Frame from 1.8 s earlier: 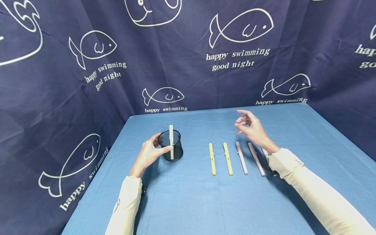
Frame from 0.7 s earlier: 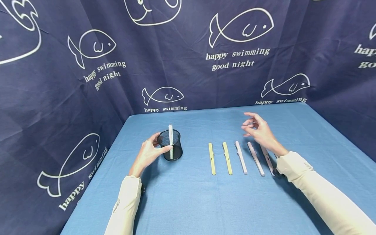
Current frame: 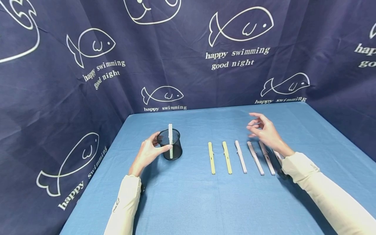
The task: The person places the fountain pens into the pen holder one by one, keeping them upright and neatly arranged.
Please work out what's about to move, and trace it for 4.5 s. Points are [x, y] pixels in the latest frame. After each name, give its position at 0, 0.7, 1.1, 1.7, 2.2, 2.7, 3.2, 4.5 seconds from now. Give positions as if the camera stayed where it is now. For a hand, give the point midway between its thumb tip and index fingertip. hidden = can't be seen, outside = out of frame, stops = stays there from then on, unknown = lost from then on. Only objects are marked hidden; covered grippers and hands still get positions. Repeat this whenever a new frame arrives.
right hand: [252, 120] [260, 121] [263, 122] [268, 124] [274, 126] [277, 128] [281, 131] [282, 137]

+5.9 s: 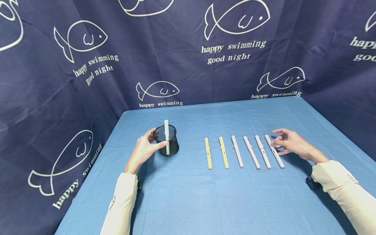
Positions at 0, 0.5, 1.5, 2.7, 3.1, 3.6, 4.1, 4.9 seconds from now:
pale pink fountain pen: [274, 151] [274, 151] [274, 151] [275, 148] [275, 145] [273, 140] [272, 135] [266, 132]
right hand: [277, 137] [276, 138] [274, 140] [276, 136] [276, 132] [276, 128] [274, 123] [269, 119]

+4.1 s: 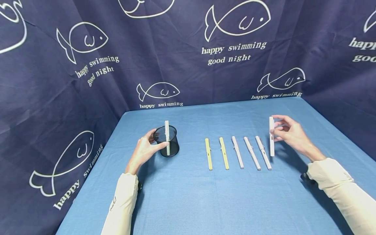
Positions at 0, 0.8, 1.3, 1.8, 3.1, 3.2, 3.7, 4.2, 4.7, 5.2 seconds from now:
pale pink fountain pen: [272, 136] [266, 133] [262, 132] [257, 131] [246, 129] [245, 129] [241, 129] [235, 129] [231, 129] [227, 130]
right hand: [275, 124] [270, 120] [266, 119] [261, 118] [251, 116] [250, 116] [245, 116] [240, 116] [235, 116] [232, 117]

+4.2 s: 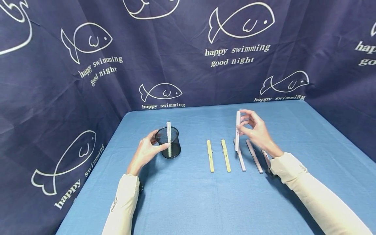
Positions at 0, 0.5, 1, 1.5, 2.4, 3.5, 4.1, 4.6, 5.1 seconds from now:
pale pink fountain pen: [237, 131] [233, 131] [230, 132] [227, 132] [221, 132] [215, 132] [211, 133] [208, 133] [206, 133]
right hand: [243, 119] [238, 118] [234, 119] [232, 119] [225, 119] [218, 120] [215, 121] [212, 121] [209, 121]

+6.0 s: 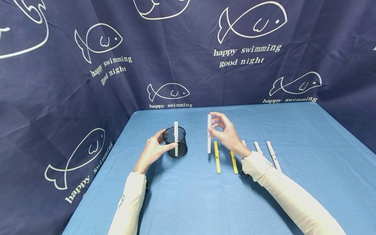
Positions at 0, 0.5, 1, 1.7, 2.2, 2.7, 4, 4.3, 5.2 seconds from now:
pale pink fountain pen: [209, 134] [208, 133] [205, 133] [201, 131] [199, 130] [196, 129] [192, 125] [192, 125] [189, 122]
right hand: [213, 121] [212, 121] [209, 120] [205, 118] [203, 118] [201, 116] [196, 112] [196, 111] [193, 109]

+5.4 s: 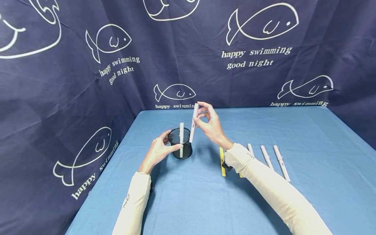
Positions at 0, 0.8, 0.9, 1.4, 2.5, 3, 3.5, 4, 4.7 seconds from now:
pale pink fountain pen: [194, 123] [191, 121] [191, 121] [189, 123] [183, 140] stops
right hand: [199, 110] [197, 109] [196, 109] [194, 111] [197, 116] [200, 117] [206, 118] [211, 119] [217, 120]

